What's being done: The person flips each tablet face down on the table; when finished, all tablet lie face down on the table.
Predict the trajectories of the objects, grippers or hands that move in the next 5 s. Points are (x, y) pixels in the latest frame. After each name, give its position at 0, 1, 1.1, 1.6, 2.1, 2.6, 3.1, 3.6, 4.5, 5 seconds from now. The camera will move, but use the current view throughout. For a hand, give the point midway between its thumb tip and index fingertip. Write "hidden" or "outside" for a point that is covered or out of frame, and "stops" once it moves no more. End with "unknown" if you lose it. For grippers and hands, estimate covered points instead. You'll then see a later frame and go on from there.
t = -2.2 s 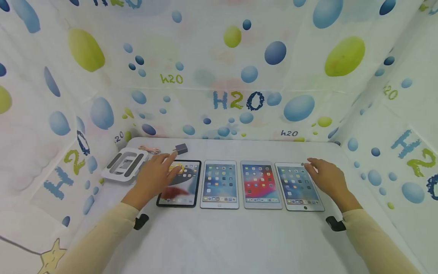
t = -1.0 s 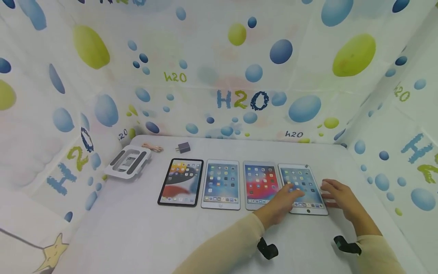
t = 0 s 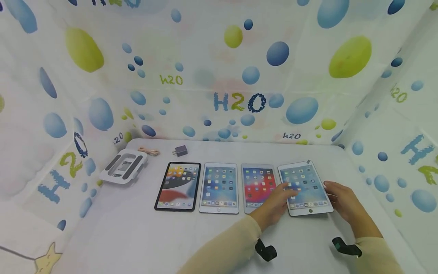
gold tablet with white bezel and dark home button: (305, 187) (287, 180) (289, 183) (300, 185) (303, 189) stops
left hand: (288, 188) (286, 181) (287, 182) (286, 192) (287, 192) (285, 189) (250, 184) (245, 190) (248, 187) (253, 182)
right hand: (318, 182) (289, 188) (293, 188) (308, 186) (314, 188) (316, 186) (302, 176) (279, 181) (279, 181) (267, 178)

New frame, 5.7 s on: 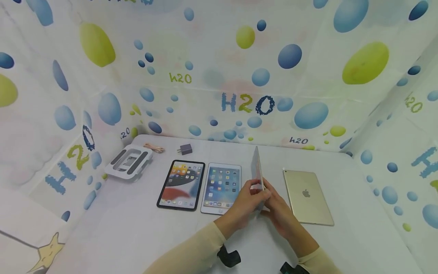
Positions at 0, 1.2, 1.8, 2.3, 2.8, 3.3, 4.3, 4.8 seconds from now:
gold tablet with red wallpaper: (258, 179) (269, 190) stops
left hand: (259, 185) (251, 201) (248, 200) (248, 200) (219, 188) (205, 188) (208, 186) (216, 180)
right hand: (256, 185) (279, 187) (280, 187) (280, 186) (275, 180) (246, 182) (237, 183) (230, 181)

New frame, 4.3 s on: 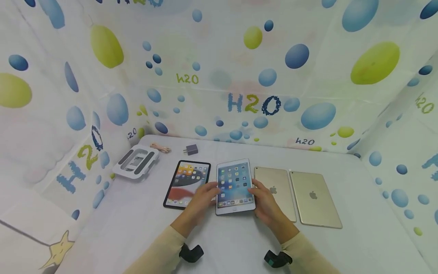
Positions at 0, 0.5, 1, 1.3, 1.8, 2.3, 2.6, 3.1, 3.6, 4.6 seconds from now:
left hand: (214, 187) (223, 180) (222, 179) (221, 180) (214, 179) (213, 189) (210, 187) (212, 186) (213, 188) (174, 191)
right hand: (243, 184) (236, 182) (224, 191) (229, 189) (240, 187) (244, 187) (244, 187) (246, 185) (246, 186) (210, 188)

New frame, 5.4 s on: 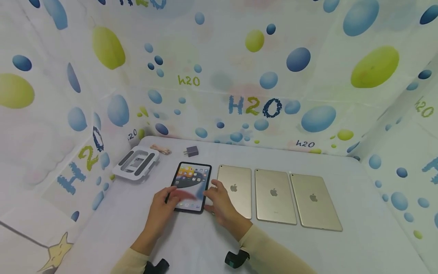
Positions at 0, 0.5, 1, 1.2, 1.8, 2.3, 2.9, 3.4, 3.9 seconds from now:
left hand: (171, 193) (183, 190) (189, 189) (188, 189) (179, 182) (167, 178) (167, 186) (164, 197) (165, 196)
right hand: (203, 186) (198, 186) (195, 181) (193, 178) (190, 175) (206, 175) stops

